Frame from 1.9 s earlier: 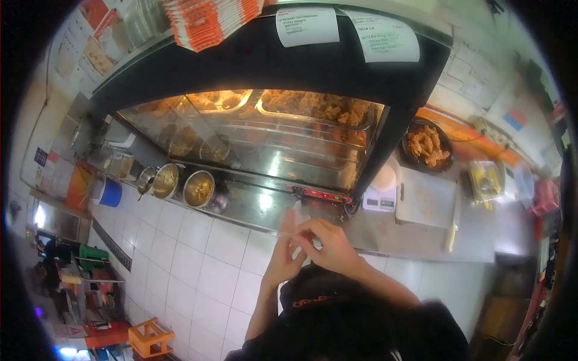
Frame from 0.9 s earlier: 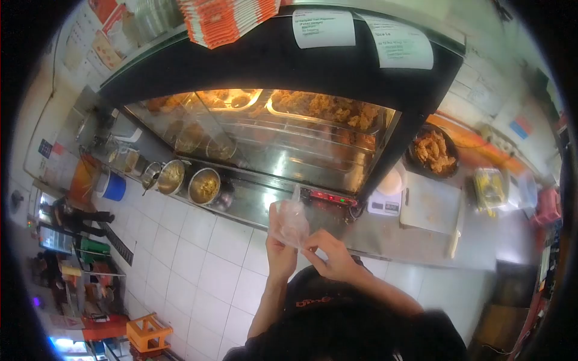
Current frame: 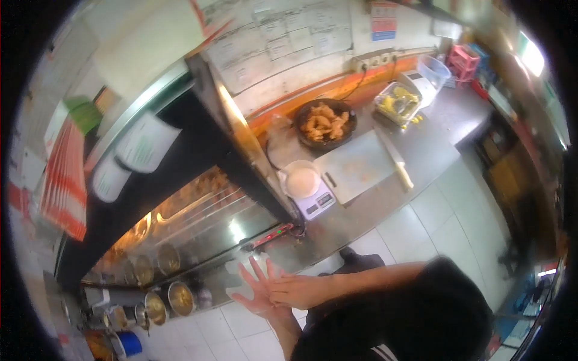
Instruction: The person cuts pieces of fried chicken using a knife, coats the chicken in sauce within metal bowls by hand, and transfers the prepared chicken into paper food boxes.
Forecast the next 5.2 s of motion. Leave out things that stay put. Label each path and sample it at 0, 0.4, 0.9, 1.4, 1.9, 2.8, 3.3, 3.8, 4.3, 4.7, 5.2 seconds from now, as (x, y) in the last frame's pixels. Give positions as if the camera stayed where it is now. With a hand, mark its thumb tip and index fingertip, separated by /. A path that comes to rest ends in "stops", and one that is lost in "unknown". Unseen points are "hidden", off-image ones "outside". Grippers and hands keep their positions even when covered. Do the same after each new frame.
large knife with cream handle: (395, 157) (395, 157) (395, 157) (392, 154) (408, 120) (417, 109) (415, 109) (414, 119) (409, 117) (406, 113) (404, 122)
fried chicken piece: hidden hidden hidden hidden (336, 106) (357, 114) (358, 112) (353, 118) (346, 121) (350, 122) (348, 127)
left hand: (231, 296)/(238, 266) (260, 258)/(273, 232) (326, 138)/(319, 137) (320, 128)/(313, 134) (319, 116)/(323, 114) (329, 122)/(342, 117) (330, 119)/(343, 114) (328, 120)/(345, 118) (319, 124)/(333, 120) (324, 125)/(338, 120) (326, 131)/(338, 127)
right hand: (283, 304)/(271, 301) (317, 300)/(313, 297) (398, 172)/(400, 163) (408, 172)/(412, 165) (418, 110)/(421, 108) (482, 72)/(474, 79) (482, 73)/(472, 78) (476, 77)/(467, 84) (473, 72)/(464, 79) (472, 71)/(465, 78) (459, 72)/(448, 79)

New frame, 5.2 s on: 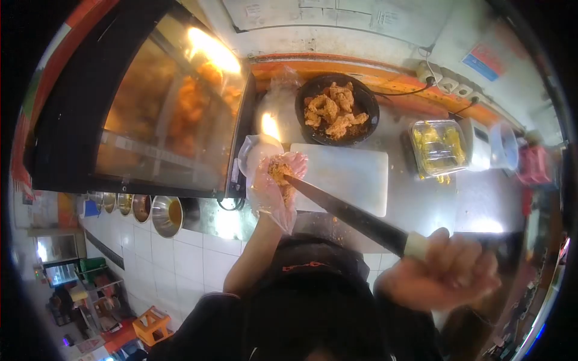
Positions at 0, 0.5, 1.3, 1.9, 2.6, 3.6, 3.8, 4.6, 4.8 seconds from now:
large knife with cream handle: (370, 226) (412, 237) (440, 223) (439, 224) (436, 225) (381, 236) (383, 245) (341, 263) (351, 258)
fried chicken piece: (282, 176) (284, 183) hidden hidden hidden (324, 157) stops
fried chicken piece: hidden hidden hidden hidden (329, 106) (259, 171) (261, 175) (254, 165) (255, 166)
left hand: (265, 155)/(290, 154) (267, 156)/(285, 156) (348, 283)/(385, 312) (323, 151)/(326, 152) (347, 118)/(345, 109) (234, 153)/(249, 146) (240, 154)/(251, 152) (237, 149)/(249, 146) (238, 152)/(248, 146)
right hand: (499, 284)/(473, 274) (521, 301)/(504, 306) (510, 264)/(495, 275) (502, 250)/(488, 258) (501, 252)/(488, 261) (517, 297)/(502, 304) (507, 311)/(494, 315) outside outside

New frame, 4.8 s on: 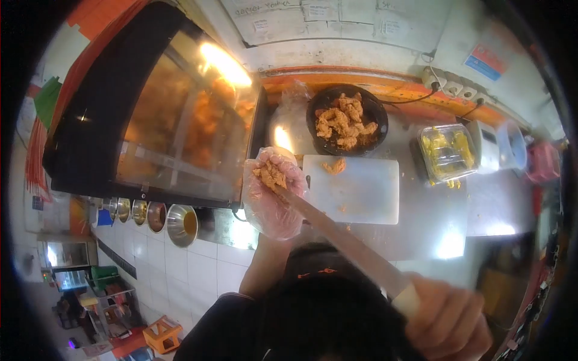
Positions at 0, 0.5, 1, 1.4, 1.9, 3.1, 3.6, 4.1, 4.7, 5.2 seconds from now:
large knife with cream handle: (361, 257) (389, 223) (352, 265) (408, 248) (432, 244) (382, 209) (380, 206) (380, 208) (378, 204) (381, 214)
fried chicken piece: (335, 167) (335, 167) (335, 167) (335, 167) (335, 167) (335, 167) (327, 169) (320, 170) (333, 176) (331, 177)
fried chicken piece: (270, 176) (268, 187) (274, 180) (269, 187) (324, 344) hidden hidden (312, 170) (319, 174) (324, 177)
left hand: (254, 162)/(263, 157) (254, 162)/(259, 159) (266, 164)/(271, 157) (250, 168)/(258, 153) (242, 334)/(321, 303) (331, 161)/(328, 154) (344, 172)/(343, 157) (312, 160)/(318, 159) (336, 178)/(328, 168) (261, 187)/(305, 177)
right hand: outside (512, 231)/(497, 249) outside (514, 315)/(507, 311) (497, 294)/(491, 293) (422, 236)/(416, 236) (405, 238)/(402, 237) (406, 228)/(405, 230) (401, 216)/(400, 216) (344, 202)/(343, 198)

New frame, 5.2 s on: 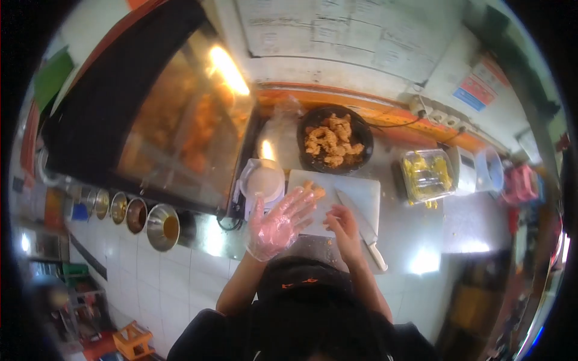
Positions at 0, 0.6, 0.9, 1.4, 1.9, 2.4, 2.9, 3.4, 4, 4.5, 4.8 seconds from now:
left hand: (258, 195)/(300, 189) (185, 251)/(218, 240) (137, 259)/(162, 253) (122, 273)/(141, 266) (120, 270)/(138, 259) (129, 289)/(140, 268) (157, 266)/(154, 254) (167, 257)/(165, 250) (177, 269)/(175, 266) (177, 284)/(178, 281) (183, 291)/(184, 287)
right hand: (333, 215)/(332, 212) (253, 227)/(254, 223) (181, 252)/(178, 248) (141, 266)/(137, 260) (133, 262)/(132, 251) (149, 270)/(150, 268) (162, 268)/(165, 267) (181, 262)/(183, 255) (192, 251)/(185, 244) (167, 249)/(159, 227) (169, 263)/(155, 232)

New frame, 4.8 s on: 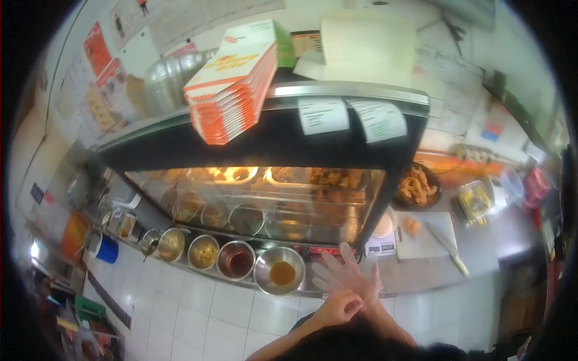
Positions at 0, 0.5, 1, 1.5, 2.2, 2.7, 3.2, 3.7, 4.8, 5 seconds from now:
fried chicken piece: (415, 227) (415, 227) (415, 227) (415, 227) (415, 227) (413, 224) (428, 222) (416, 232) (325, 269) (312, 266)
fried chicken piece: (409, 227) (409, 227) (409, 227) (409, 227) (409, 227) (409, 226) (420, 223) (413, 236) (314, 271) (305, 267)
left hand: (361, 307)/(360, 303) (365, 316)/(366, 312) (355, 318)/(356, 314) (337, 312)/(339, 308) (281, 348)/(279, 347) (320, 324)/(319, 324) (324, 330)/(322, 328) (321, 315)/(321, 313) (274, 319)/(273, 322) (271, 318)/(272, 319)
right hand: (384, 260)/(347, 246) (384, 260)/(356, 251) (374, 259)/(344, 256) (360, 263)/(355, 267) (416, 225)/(424, 222) (411, 220)/(413, 218) (436, 214)/(430, 210) (422, 228)/(418, 223) (308, 273)/(314, 258) (300, 269)/(304, 252)

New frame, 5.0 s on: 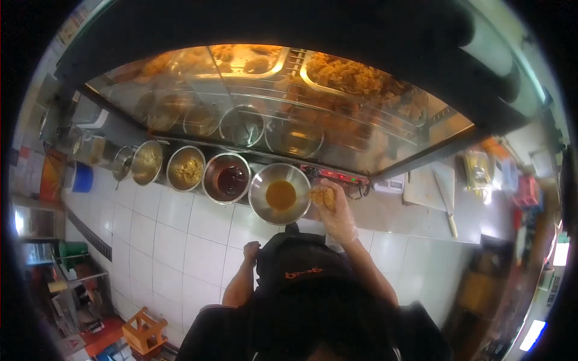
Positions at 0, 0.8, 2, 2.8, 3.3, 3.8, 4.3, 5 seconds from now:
fried chicken piece: (328, 197) (306, 187) (341, 201) (361, 206) (355, 211) (353, 210) (327, 207) (341, 212)
fried chicken piece: (318, 197) (293, 192) (337, 201) (353, 205) (349, 210) (345, 207) (322, 209) (327, 215)
metal bowl of yellow sauce: (280, 193) (280, 193) (283, 196) (331, 209) (334, 206) stops
left hand: (260, 244)/(260, 244) (258, 250)/(258, 253) (270, 222)/(256, 212) (310, 222)/(307, 221) (310, 218)/(307, 219) (307, 219)/(306, 219) (309, 219)/(307, 219) (307, 219)/(311, 220)
right hand: (319, 202)/(326, 181) (296, 193)/(294, 181) (342, 205)/(342, 197) (355, 208)/(364, 199) (353, 215)/(364, 203) (350, 212)/(358, 199) (327, 214)/(331, 200) (424, 189)/(422, 187)

